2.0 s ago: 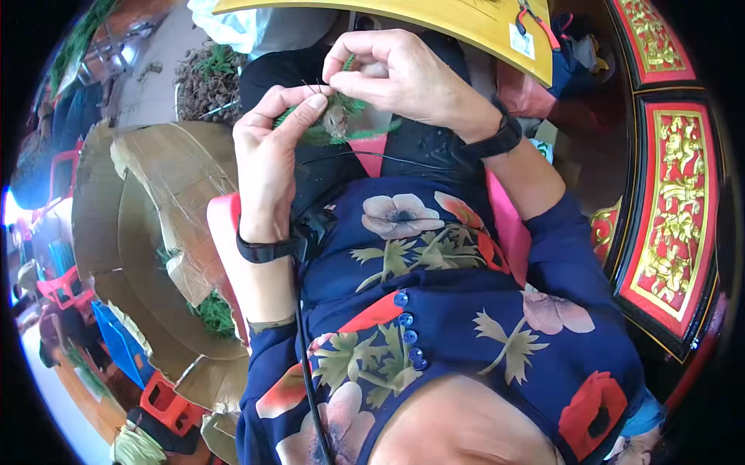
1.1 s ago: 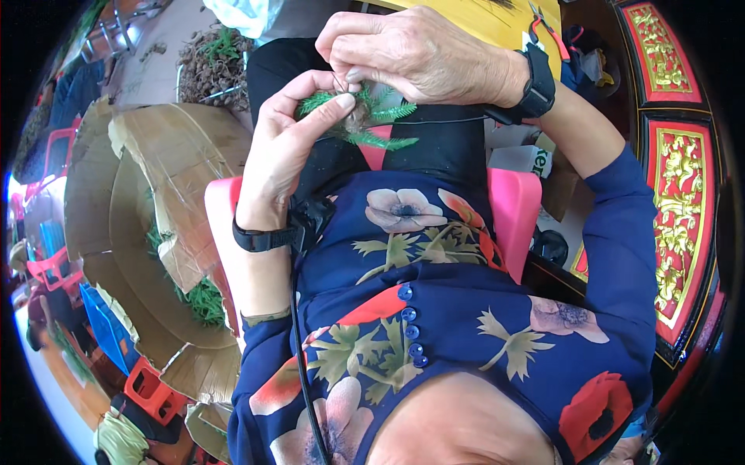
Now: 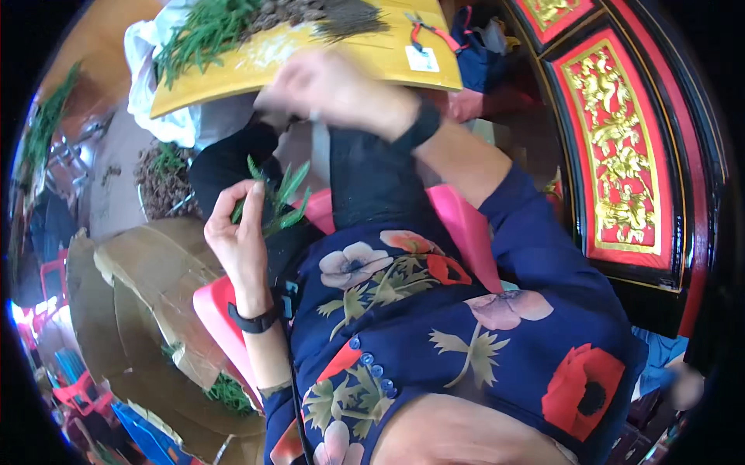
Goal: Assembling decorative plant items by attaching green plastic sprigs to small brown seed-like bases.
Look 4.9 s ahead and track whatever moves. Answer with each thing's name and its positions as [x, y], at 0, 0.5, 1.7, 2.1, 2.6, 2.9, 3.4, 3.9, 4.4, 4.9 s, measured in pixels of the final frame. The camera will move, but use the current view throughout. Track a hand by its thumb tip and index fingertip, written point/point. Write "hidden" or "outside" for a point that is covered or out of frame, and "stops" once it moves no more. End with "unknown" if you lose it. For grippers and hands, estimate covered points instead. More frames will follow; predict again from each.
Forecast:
green plastic sprig with wired pine cone: [275, 203] [266, 201] [266, 251] [263, 215] [258, 233] [255, 255] [255, 216] [257, 244] [255, 201] [243, 195]
red and black handled pliers: [424, 29] [422, 23] [276, 170] [276, 160] [265, 159] [257, 164] [260, 148] [262, 154] [267, 146] [264, 160]
left hand: [254, 190]/[255, 190] [248, 179]/[252, 174] [229, 212]/[244, 220] [224, 189]/[233, 186] [228, 191]/[237, 193] [209, 223]/[228, 222] [213, 193]/[219, 184] [221, 207]/[235, 197] [236, 184]/[233, 178] [220, 182]/[218, 177]
right hand: [268, 101]/[281, 99] [410, 41]/[433, 39] [299, 167]/[273, 162] [292, 176]/[295, 166] [276, 163]/[264, 153] [277, 171]/[254, 166] [268, 150]/[258, 137] [281, 154]/[262, 147] [292, 151]/[288, 139] [289, 170]/[291, 159]

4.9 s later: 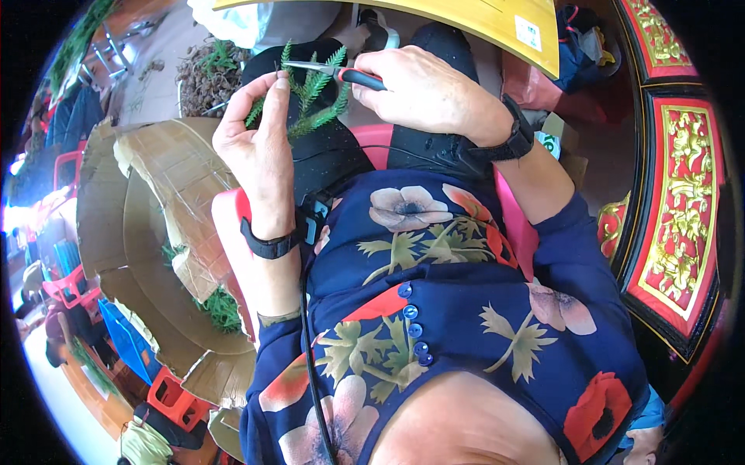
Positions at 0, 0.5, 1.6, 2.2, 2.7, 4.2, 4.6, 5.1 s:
green plastic sprig with wired pine cone: [305, 102] [302, 99] [312, 97] [312, 99] [311, 121] [308, 104] stops
left hand: [282, 82]/[281, 76] [283, 83]/[276, 73] [288, 83]/[287, 70] [288, 86]/[286, 72] [290, 90]/[300, 82] [294, 86]/[286, 74] [292, 88]/[288, 75] [283, 86]/[282, 70]
right hand: [364, 90]/[367, 81] [352, 93]/[359, 86] [355, 92]/[368, 86] [354, 93]/[364, 86] [373, 50]/[365, 36] [352, 90]/[367, 86] [359, 95]/[369, 86] [355, 96]/[358, 93]

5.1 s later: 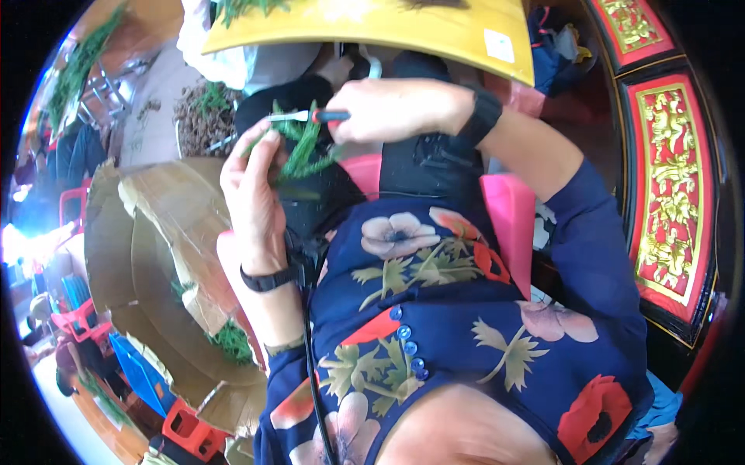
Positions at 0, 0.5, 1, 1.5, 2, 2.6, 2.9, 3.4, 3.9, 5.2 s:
green plastic sprig with wired pine cone: [296, 153] [299, 148] outside hidden hidden hidden hidden hidden hidden hidden
red and black handled pliers: [314, 116] [332, 105] outside [505, 4] [510, 17] stops
small brown pine cone: hidden hidden hidden hidden hidden hidden hidden outside [303, 73] [310, 116]
thin brown wire: hidden hidden hidden hidden hidden hidden hidden [431, 3] [326, 74] [323, 109]
left hand: [272, 133]/[270, 117] [272, 139]/[269, 118] [278, 129]/[264, 108] [305, 134]/[290, 110] [351, 110]/[340, 84] outside outside outside [296, 80]/[297, 60] [303, 124]/[302, 99]
right hand: [339, 136]/[342, 132] [357, 131]/[357, 121] outside [490, 13]/[515, 15] [475, 18]/[489, 1] [434, 33]/[435, 34] [446, 22]/[447, 23] [448, 6]/[449, 7] [349, 73]/[346, 65] [339, 118]/[342, 114]

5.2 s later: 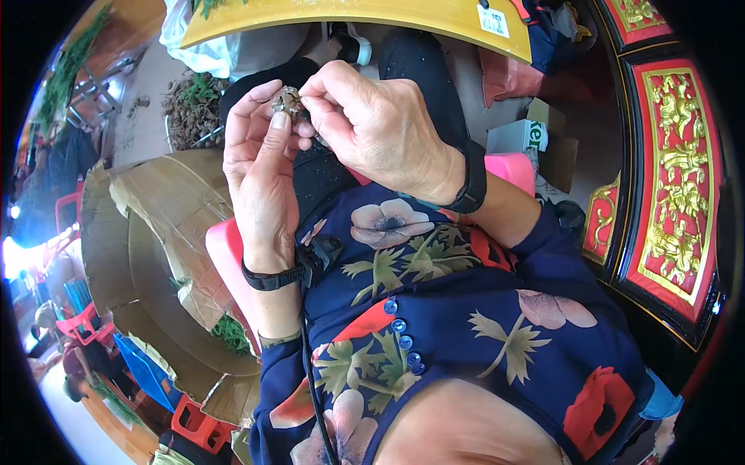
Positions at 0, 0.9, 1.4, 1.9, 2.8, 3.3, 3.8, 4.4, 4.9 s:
small brown pine cone: [287, 102] [268, 110] [283, 110] [294, 132] [298, 131] [309, 137] [310, 128] [303, 126] [297, 130]
thin brown wire: [300, 94] [289, 107] [258, 108] [271, 113] [283, 103] [299, 97] [306, 85] [304, 95] [306, 92]
left hand: [280, 112]/[278, 86] [238, 115]/[251, 92] [250, 114]/[269, 93] [260, 121]/[282, 114] [278, 114]/[289, 108] [301, 119]/[307, 105] [301, 114]/[322, 116] [291, 117]/[303, 125] [294, 118]/[306, 124]
right hand: [318, 103]/[321, 98] [312, 105]/[314, 98] [316, 95]/[317, 90] [320, 91]/[321, 83] [325, 92]/[315, 91] [307, 108]/[300, 114] [309, 100]/[305, 107] [313, 110]/[312, 106] [312, 105]/[307, 101]

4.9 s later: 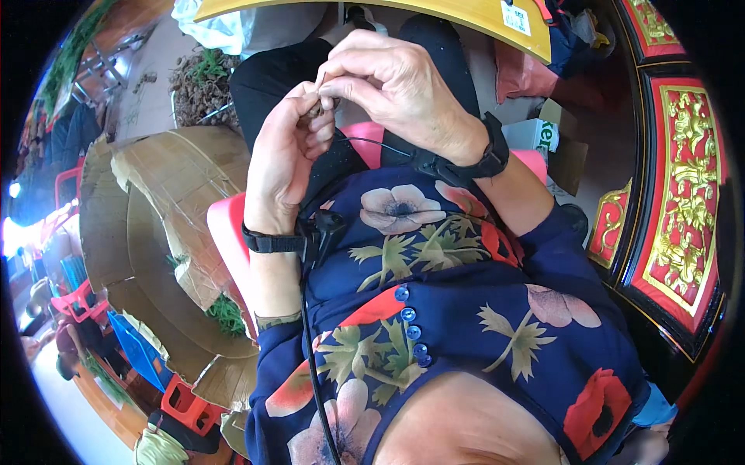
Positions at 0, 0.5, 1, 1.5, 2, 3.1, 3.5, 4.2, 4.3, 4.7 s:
small brown pine cone: [314, 108] [324, 112] [318, 97] [333, 114] [346, 104] [346, 78] [349, 79] [347, 83] [346, 90] [358, 94]
green plastic sprig: hidden hidden hidden hidden hidden hidden hidden [318, 23] [315, 44] [325, 72]
left hand: [312, 96]/[324, 103] [321, 105]/[337, 110] [327, 91]/[320, 86] [326, 103]/[344, 103] [339, 106]/[357, 108] outside outside [285, 16]/[287, 2] [282, 36]/[286, 17] [305, 85]/[291, 62]
right hand: [333, 84]/[327, 79] [341, 93]/[330, 88] [346, 80]/[338, 70] [357, 97]/[342, 90] [361, 94]/[358, 85] [364, 64]/[367, 68] [368, 64]/[370, 70] [360, 63]/[363, 61] [359, 65]/[361, 61] [372, 69]/[355, 82]

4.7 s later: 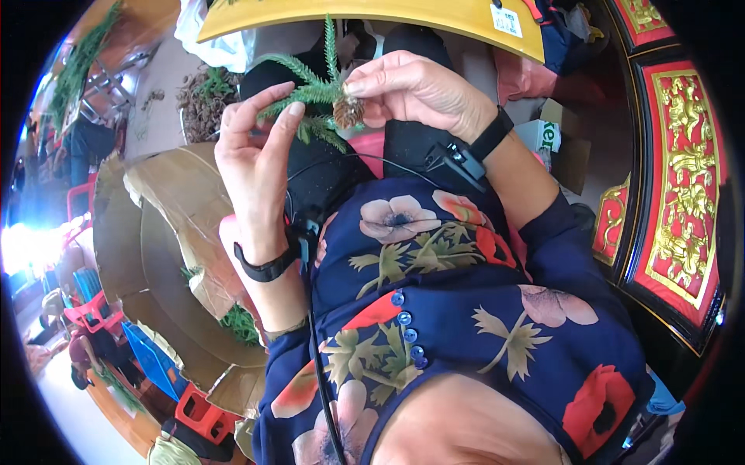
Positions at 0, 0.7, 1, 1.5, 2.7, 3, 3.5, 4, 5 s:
small brown pine cone: [347, 112] [363, 56] [357, 72] [367, 84] [335, 106] [337, 104] [358, 84] [370, 77] [351, 134]
thin brown wire: hidden [368, 29] [359, 36] hidden hidden hidden [348, 52] hidden hidden
green plastic sprig: [314, 93] [280, 96] [285, 104] [307, 89] [314, 97] [315, 94] [326, 111] [320, 106] [320, 95]
left hand: [297, 107]/[284, 85] [256, 113]/[250, 104] [257, 108]/[258, 106] [289, 112]/[282, 97] [307, 116]/[296, 92] [306, 117]/[295, 94] [298, 112]/[304, 91] [310, 117]/[289, 81] [293, 112]/[282, 85]
right hand: [358, 86]/[343, 100] [390, 41]/[360, 45] [377, 52]/[353, 57] [366, 55]/[347, 60] [341, 90]/[328, 83] [345, 83]/[329, 79] [366, 61]/[342, 67] [385, 39]/[362, 37] [352, 113]/[351, 108]

